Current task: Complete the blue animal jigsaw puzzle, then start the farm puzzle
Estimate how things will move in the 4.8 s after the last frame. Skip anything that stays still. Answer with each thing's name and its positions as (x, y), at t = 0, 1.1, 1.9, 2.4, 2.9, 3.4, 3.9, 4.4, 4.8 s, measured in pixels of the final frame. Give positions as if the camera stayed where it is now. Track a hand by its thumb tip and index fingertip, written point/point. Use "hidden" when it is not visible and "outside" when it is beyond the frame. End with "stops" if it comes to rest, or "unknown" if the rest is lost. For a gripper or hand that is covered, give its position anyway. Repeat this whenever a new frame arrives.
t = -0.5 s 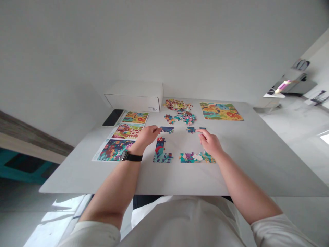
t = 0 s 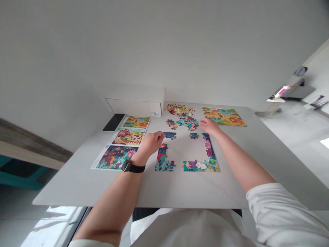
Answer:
reddish-brown puzzle piece: hidden (191, 117) (199, 134) (178, 122) (171, 122) hidden hidden hidden hidden
blue puzzle piece with orange patch: hidden hidden hidden hidden (183, 116) (182, 115) (183, 118) (190, 118) (190, 119)
left hand: (163, 136)/(164, 139) (164, 138)/(166, 135) (168, 139)/(170, 137) (165, 138)/(168, 137) (164, 137)/(166, 134) (179, 119)/(176, 115) (180, 119)/(179, 118) (174, 119)/(173, 119) (171, 120)/(171, 119)
right hand: (199, 124)/(199, 122) (189, 122)/(189, 119) (197, 130)/(199, 128) (178, 121)/(177, 119) (183, 120)/(183, 116) (184, 115)/(186, 117) (183, 122)/(186, 121) (190, 121)/(191, 120) (191, 120)/(192, 120)

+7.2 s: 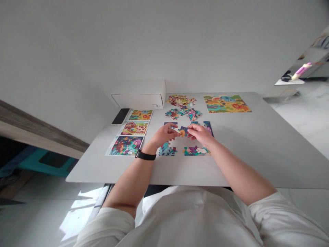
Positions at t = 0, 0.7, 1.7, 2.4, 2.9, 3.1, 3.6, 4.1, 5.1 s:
blue puzzle piece with orange patch: (184, 131) (181, 133) (193, 124) (180, 125) stops
left hand: (180, 135)/(178, 128) (178, 131)/(178, 132) (174, 130)/(175, 125) (177, 134)/(177, 128) (179, 134)/(178, 125) (179, 134)/(179, 126) (179, 134)/(178, 126) (178, 134)/(178, 126) (176, 126)/(176, 127)
right hand: (186, 131)/(187, 130) (185, 138)/(182, 132) (194, 127)/(190, 124) (184, 126)/(180, 125) (184, 128)/(180, 127) (190, 121)/(185, 119) (201, 125)/(197, 124) (196, 128)/(194, 127) (203, 122)/(198, 119)

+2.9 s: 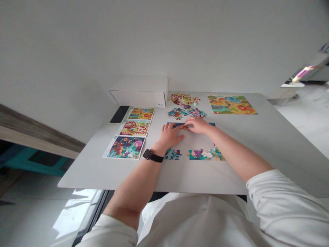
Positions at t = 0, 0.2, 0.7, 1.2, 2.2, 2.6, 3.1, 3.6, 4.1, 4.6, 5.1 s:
left hand: (182, 135)/(182, 126) (183, 135)/(182, 126) (183, 135)/(182, 126) (182, 135)/(181, 126) (180, 127)/(180, 128) (152, 111)/(158, 114) (169, 101)/(166, 99) (179, 104)/(178, 103) (185, 110)/(186, 110) (188, 113)/(189, 110) (192, 124)/(195, 123)
right hand: (188, 129)/(183, 128) (194, 122)/(188, 120) (205, 126)/(202, 125) (200, 130)/(197, 128) (208, 124)/(202, 120) (214, 116)/(211, 123) (214, 104)/(211, 103) (206, 110)/(203, 108) (203, 116)/(201, 109) (199, 109)/(199, 106) (196, 122)/(194, 116)

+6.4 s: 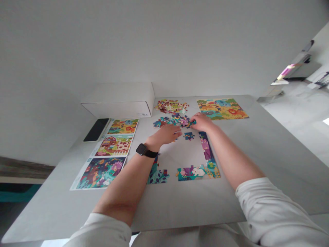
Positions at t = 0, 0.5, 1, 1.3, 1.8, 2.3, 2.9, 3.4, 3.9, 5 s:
teal and navy puzzle piece: (193, 123) (194, 117) (183, 125) (179, 118) (179, 120) (178, 116) (177, 122) (180, 134) stops
left hand: (180, 133)/(182, 132) (181, 132)/(182, 130) (181, 125)/(181, 125) (180, 122)/(175, 122) (178, 121)/(173, 124) (173, 116)/(170, 118) (173, 124)/(169, 129) (171, 128)/(172, 128) (173, 135)/(173, 135) (175, 137)/(173, 135)
right hand: (191, 127)/(190, 123) (194, 119)/(195, 118) (182, 122)/(181, 121) (182, 119)/(184, 118) (182, 119)/(183, 118) (182, 120)/(179, 114) (183, 126)/(179, 124) (185, 138)/(180, 136) stops

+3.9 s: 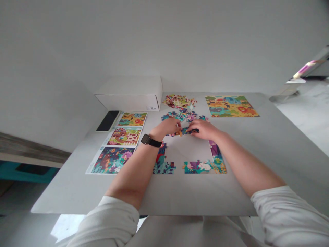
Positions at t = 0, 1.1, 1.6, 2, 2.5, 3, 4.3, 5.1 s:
left hand: (180, 129)/(180, 129) (182, 131)/(180, 130) (183, 131)/(180, 129) (181, 131)/(180, 130) (178, 133)/(179, 130) (176, 137)/(178, 130) stops

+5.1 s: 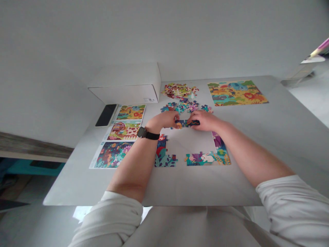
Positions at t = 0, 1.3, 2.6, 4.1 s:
teal and navy puzzle piece: (184, 123) (194, 121) (194, 122) (198, 121)
dark blue puzzle edge piece: (195, 123) (201, 121) (202, 121) (206, 121)
left hand: (177, 128)/(177, 122) (194, 125)/(197, 119) (196, 125)/(197, 124) (199, 124)/(202, 123)
right hand: (192, 126)/(187, 124) (213, 120)/(208, 117) stops

